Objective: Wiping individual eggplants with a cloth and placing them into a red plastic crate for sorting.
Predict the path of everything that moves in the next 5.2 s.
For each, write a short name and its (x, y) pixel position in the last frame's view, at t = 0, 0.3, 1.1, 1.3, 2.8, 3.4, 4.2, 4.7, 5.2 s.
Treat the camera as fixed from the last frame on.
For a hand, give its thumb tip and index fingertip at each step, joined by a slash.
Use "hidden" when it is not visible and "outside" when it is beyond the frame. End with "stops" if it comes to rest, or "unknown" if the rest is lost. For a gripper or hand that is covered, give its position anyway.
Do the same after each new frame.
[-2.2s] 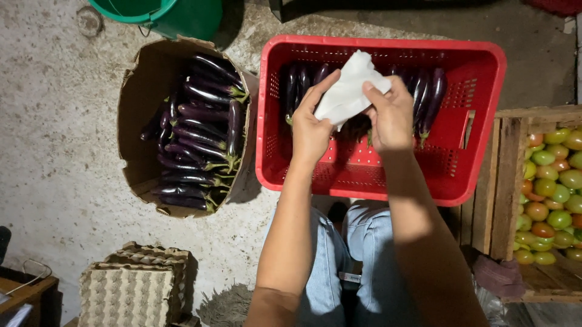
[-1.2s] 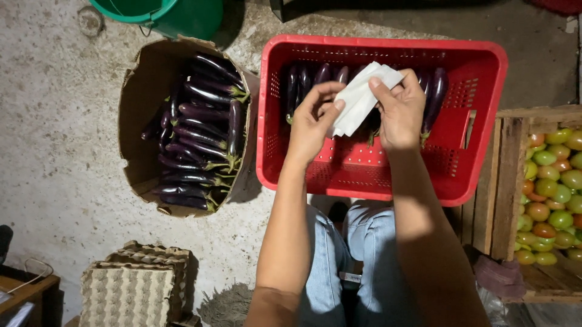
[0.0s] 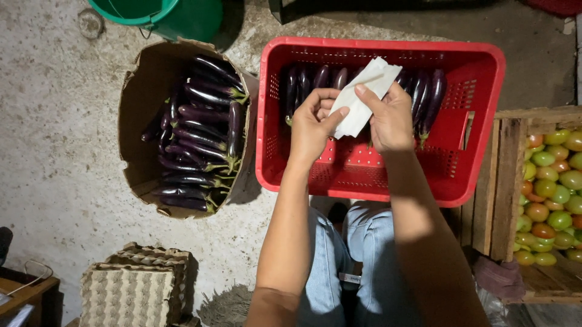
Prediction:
white cloth: (362, 97) (364, 97) (343, 111) (343, 109) (354, 97) (356, 96) (363, 88) (363, 84) (365, 94)
left hand: (347, 111)/(340, 95) (336, 101)/(333, 96) (332, 97)/(324, 90) (315, 91)/(317, 91) (332, 100)/(325, 91) (327, 95)/(331, 100) (337, 110)/(330, 96) (335, 109)/(329, 100) (259, 102)/(255, 95)
right hand: (353, 86)/(363, 78) (356, 83)/(362, 79) (335, 106)/(341, 104) (336, 104)/(341, 102) (349, 91)/(355, 86) (354, 89)/(358, 84) (365, 84)/(365, 76) (367, 79)/(364, 79) (365, 87)/(366, 77)

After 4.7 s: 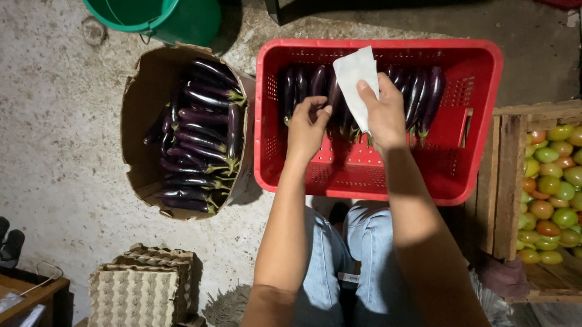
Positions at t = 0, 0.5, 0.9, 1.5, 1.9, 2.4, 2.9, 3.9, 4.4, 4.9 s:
white cloth: (356, 84) (359, 94) (352, 95) (347, 98) (347, 97) (355, 91) (317, 194) (405, 210) (476, 181) outside
purple eggplant: (234, 131) (234, 131) (234, 131) (230, 124) (229, 124) (208, 132) (303, 239) outside outside outside
left hand: (330, 109)/(324, 101) (254, 104)/(251, 97) (229, 134)/(222, 130) (240, 137)/(225, 129) (241, 137)/(227, 130) (226, 128)/(214, 116) (286, 149)/(298, 132) (390, 283)/(396, 236) (366, 237)/(375, 218) (354, 227)/(363, 196)
right hand: (360, 79)/(357, 79) (359, 87)/(360, 77) (352, 90)/(353, 78) (347, 93)/(346, 82) (346, 96)/(342, 82) (355, 91)/(350, 88) (321, 194)/(323, 191) (392, 217)/(400, 206) (484, 183)/(514, 158) outside/(337, 311)

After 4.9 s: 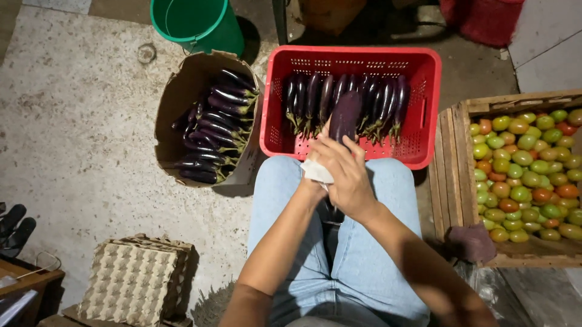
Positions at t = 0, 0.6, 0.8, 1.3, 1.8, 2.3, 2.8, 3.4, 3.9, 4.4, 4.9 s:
white cloth: (317, 171) (343, 114) (353, 97) (333, 154) (314, 164) (319, 138) (366, 90) (323, 167) (363, 98) (324, 173) (356, 98)
purple eggplant: (341, 132) (340, 154) (341, 149) (337, 137) (333, 134) (334, 132) (339, 145) (335, 136) (336, 142) (337, 140) (337, 150)
left hand: (328, 134)/(336, 119) (335, 137)/(335, 115) (340, 144)/(342, 119) (321, 138)/(330, 139) (317, 129)/(334, 132) (314, 133)/(327, 132) (331, 143)/(338, 135) (322, 138)/(328, 117) (322, 141)/(336, 123) (320, 138)/(334, 131) (327, 145)/(337, 133)
right hand: (314, 172)/(312, 159) (345, 114)/(347, 111) (351, 101)/(349, 93) (337, 151)/(340, 147) (319, 160)/(308, 152) (321, 133)/(316, 125) (368, 92)/(367, 83) (329, 163)/(320, 152) (366, 97)/(360, 89) (330, 168)/(322, 159) (360, 96)/(356, 97)

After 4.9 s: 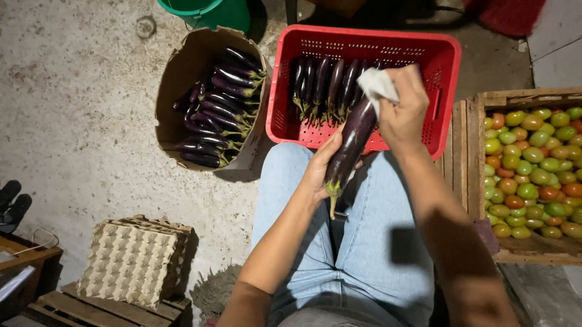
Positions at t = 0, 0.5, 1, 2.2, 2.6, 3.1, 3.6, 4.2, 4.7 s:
white cloth: (376, 85) (324, 189) (343, 130) (352, 131) (381, 90) (334, 166) (369, 92) (331, 177) (373, 95)
purple eggplant: (352, 141) (348, 135) (346, 141) (352, 146) (356, 140) (352, 137) (358, 149) (350, 139) (357, 154)
left hand: (343, 135)/(352, 122) (337, 125)/(350, 110) (329, 140)/(341, 135) (338, 141)/(344, 128) (345, 138)/(355, 121) (339, 133)/(349, 126) (357, 150)/(360, 120) (334, 135)/(341, 123) (353, 155)/(360, 129)
right hand: (381, 84)/(378, 84) (327, 187)/(321, 176) (352, 128)/(348, 118) (359, 126)/(354, 116) (382, 88)/(381, 79) (341, 162)/(335, 152) (368, 94)/(367, 87) (338, 174)/(334, 163) (367, 97)/(371, 97)

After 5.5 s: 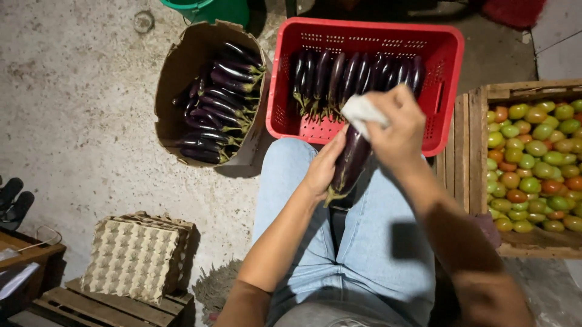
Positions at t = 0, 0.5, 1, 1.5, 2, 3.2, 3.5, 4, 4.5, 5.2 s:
white cloth: (362, 113) (362, 134) (344, 149) (392, 99) (339, 161) (354, 134) (374, 94) (332, 193) (382, 94) (353, 144)
purple eggplant: (354, 148) (344, 139) (352, 136) (347, 144) (352, 135) (351, 148) (353, 145) (350, 137) (354, 146) (352, 150)
left hand: (345, 137)/(356, 126) (332, 131)/(345, 133) (333, 140)/(342, 135) (332, 128)/(352, 118) (331, 132)/(347, 137) (341, 140)/(349, 129) (346, 139)/(354, 120) (338, 135)/(351, 119) (350, 139)/(359, 120) (344, 144)/(351, 126)
right hand: (366, 112)/(366, 101) (365, 126)/(370, 129) (346, 143)/(347, 134) (389, 95)/(393, 96) (344, 160)/(342, 143) (358, 126)/(357, 115) (382, 91)/(377, 83) (343, 192)/(332, 177) (386, 88)/(382, 77) (360, 142)/(356, 124)

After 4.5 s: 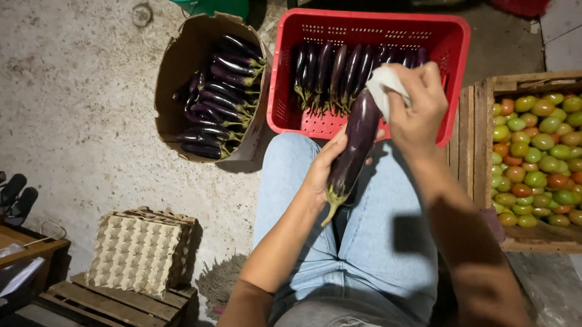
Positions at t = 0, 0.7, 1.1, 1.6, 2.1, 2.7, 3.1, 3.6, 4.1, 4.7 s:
white cloth: (387, 87) (356, 139) (390, 95) (338, 182) (381, 104) (327, 189) (356, 130) (398, 105) (336, 170) (378, 98)
purple eggplant: (356, 141) (354, 144) (365, 152) (357, 140) (361, 155) (353, 139) (354, 153) (359, 148) (354, 141) (356, 152)
left hand: (353, 134)/(362, 114) (347, 139)/(354, 120) (368, 155)/(368, 115) (344, 129)/(354, 113) (367, 156)/(368, 117) (357, 125)/(367, 116) (342, 143)/(353, 135) (351, 135)/(366, 123) (340, 132)/(354, 138) (341, 137)/(356, 129)
right hand: (391, 81)/(387, 69) (363, 137)/(359, 118) (385, 83)/(379, 94) (341, 182)/(332, 163) (380, 98)/(377, 95) (327, 184)/(320, 173) (363, 124)/(354, 111) (405, 93)/(394, 90) (344, 156)/(331, 151) (381, 88)/(372, 95)

